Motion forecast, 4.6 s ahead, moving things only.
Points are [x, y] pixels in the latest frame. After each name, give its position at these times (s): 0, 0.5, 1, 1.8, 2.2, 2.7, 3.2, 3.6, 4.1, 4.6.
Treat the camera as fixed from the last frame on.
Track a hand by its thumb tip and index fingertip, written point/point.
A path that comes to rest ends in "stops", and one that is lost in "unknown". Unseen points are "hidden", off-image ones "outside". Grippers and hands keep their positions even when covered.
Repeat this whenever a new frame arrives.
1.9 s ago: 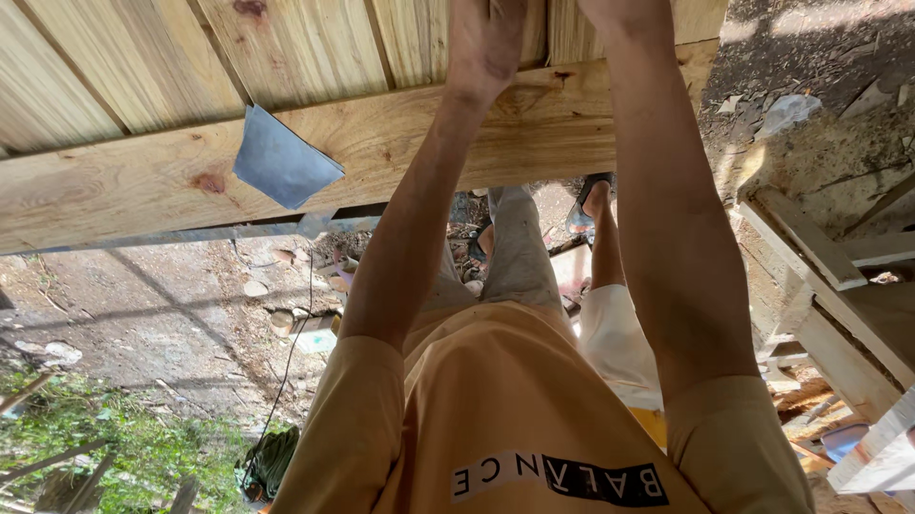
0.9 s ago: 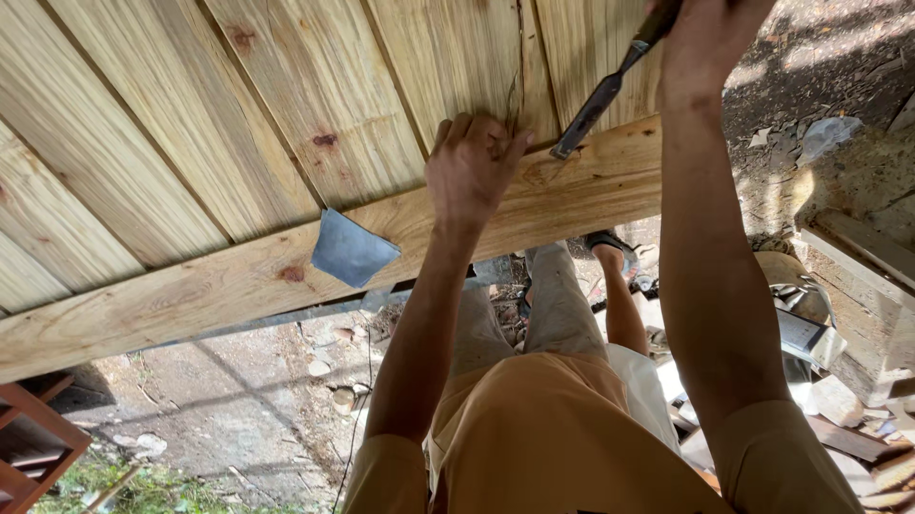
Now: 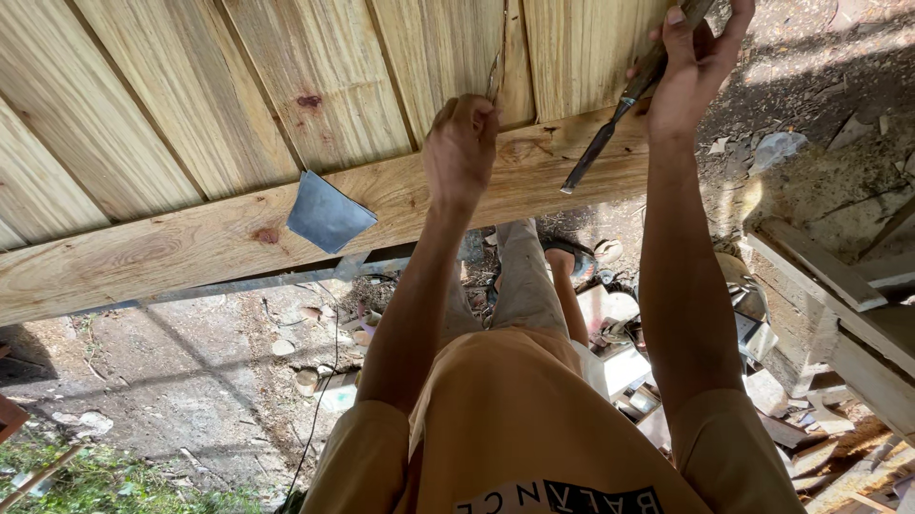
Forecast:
left hand: [492, 114]/[489, 118] [496, 124]/[488, 102] [497, 121]/[497, 106] [487, 121]/[489, 108] [493, 101]/[497, 95] [486, 98]/[491, 99] [485, 99]/[491, 90] [500, 105]/[503, 87] [500, 107]/[498, 94] [502, 115]/[501, 113]
right hand: [674, 18]/outside [673, 25]/outside [682, 25]/outside [698, 14]/outside [691, 9]/outside [693, 11]/outside [695, 6]/outside [700, 9]/outside stops

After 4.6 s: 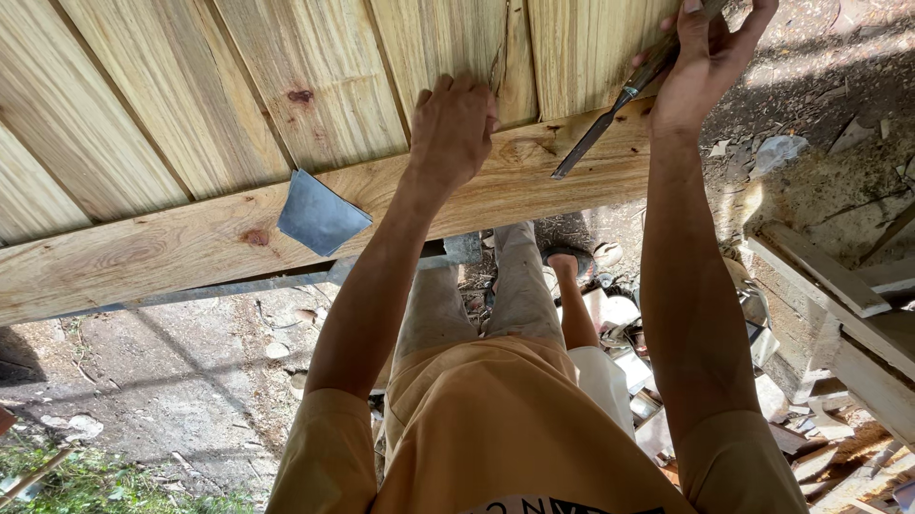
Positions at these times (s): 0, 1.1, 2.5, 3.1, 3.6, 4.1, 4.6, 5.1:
wood chisel with dark handle: [633, 87] [632, 90] [639, 202] [590, 192] [523, 120] [484, 96] [509, 85] [598, 86]
left hand: [485, 116]/[484, 114] [481, 107]/[488, 84] [493, 15]/outside outside [373, 9]/outside [367, 17]/outside outside outside
right hand: [698, 1]/outside [694, 11]/outside [689, 236]/[694, 226] [611, 256]/[612, 216] [541, 183]/[547, 137] [491, 168]/[503, 125] [537, 152]/[541, 106] [610, 143]/[623, 100]

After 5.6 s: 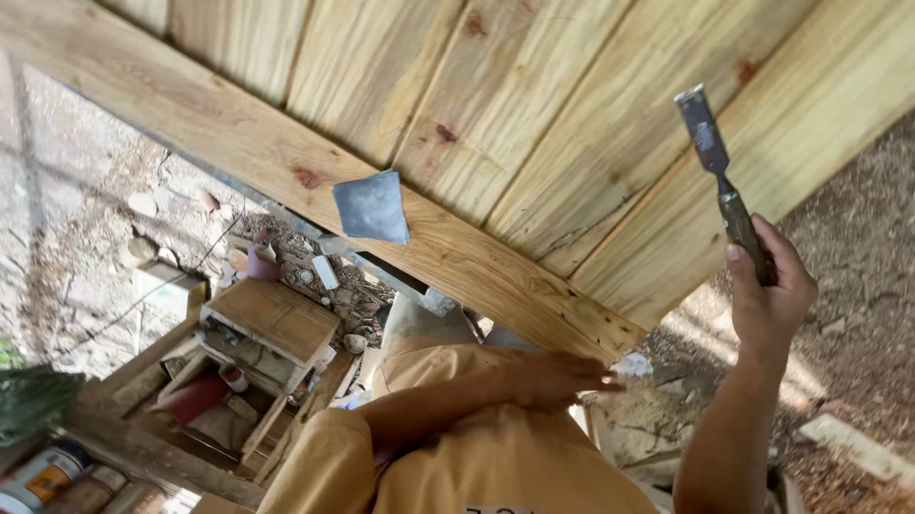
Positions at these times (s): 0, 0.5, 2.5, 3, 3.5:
wood chisel with dark handle: [728, 193] [579, 209] hidden outside outside
left hand: [570, 384]/[612, 371] [468, 181]/[475, 139] unknown
right hand: [733, 247]/[756, 223] [622, 254]/[604, 227] [543, 9]/outside outside outside

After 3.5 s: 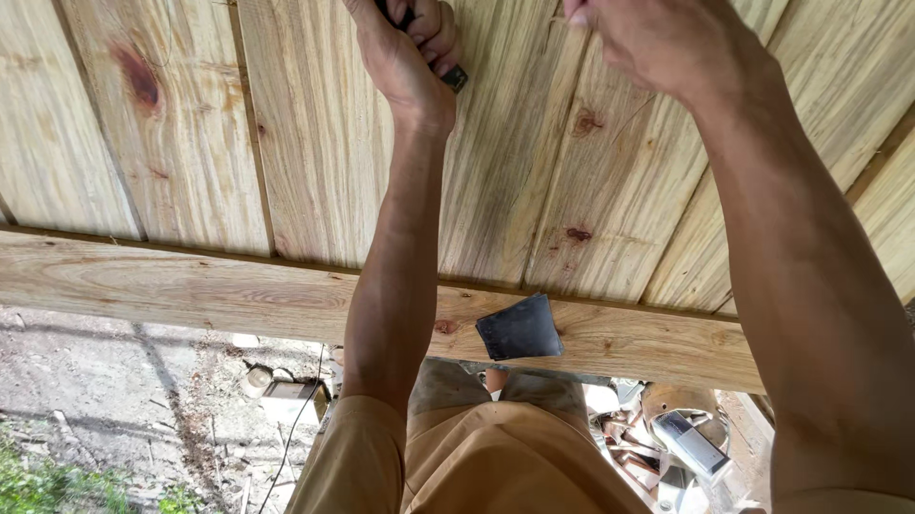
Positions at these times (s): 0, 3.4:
left hand: outside/[395, 34] outside
right hand: [588, 49]/[592, 31] [670, 109]/[665, 93]

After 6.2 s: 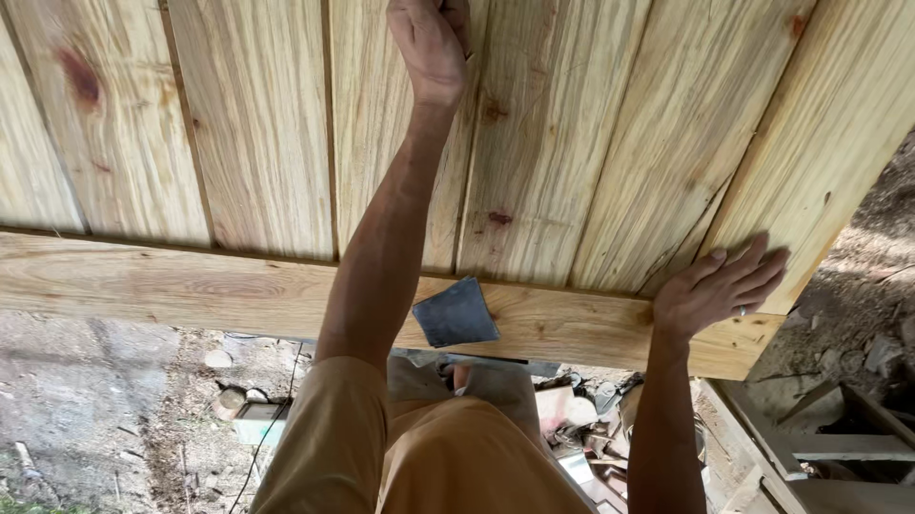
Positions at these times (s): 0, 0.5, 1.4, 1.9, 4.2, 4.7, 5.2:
left hand: outside/[423, 30] [384, 26]/[427, 58] [401, 31]/[436, 66] [420, 81]/[459, 102] [315, 142]/[304, 145] [306, 110]/[298, 116] [301, 91]/[295, 95]
right hand: [727, 244]/[771, 227] [745, 233]/[794, 220] [764, 221]/[821, 204] [798, 216]/[814, 203] unknown

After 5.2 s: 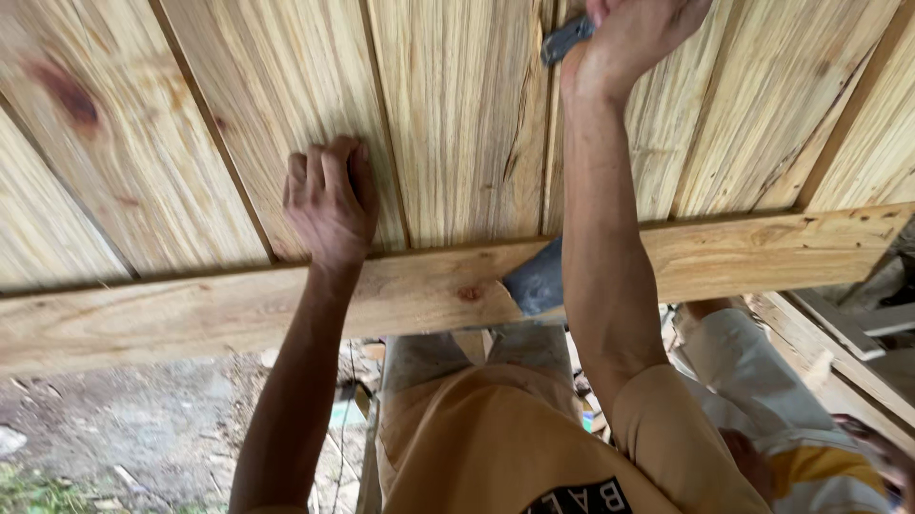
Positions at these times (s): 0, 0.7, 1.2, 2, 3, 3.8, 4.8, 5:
wood chisel with dark handle: [589, 26] [700, 45] [682, 87] [657, 146] [546, 32] [551, 41] [685, 251] [675, 362]
left hand: [359, 142]/[352, 147] [355, 145]/[348, 145] [351, 136]/[348, 137] [402, 135]/[400, 124] [480, 221]/[488, 182] [466, 347]/[475, 343] [457, 177]/[496, 162] [442, 83]/[494, 68]
right hand: outside [715, 23]/outside unknown

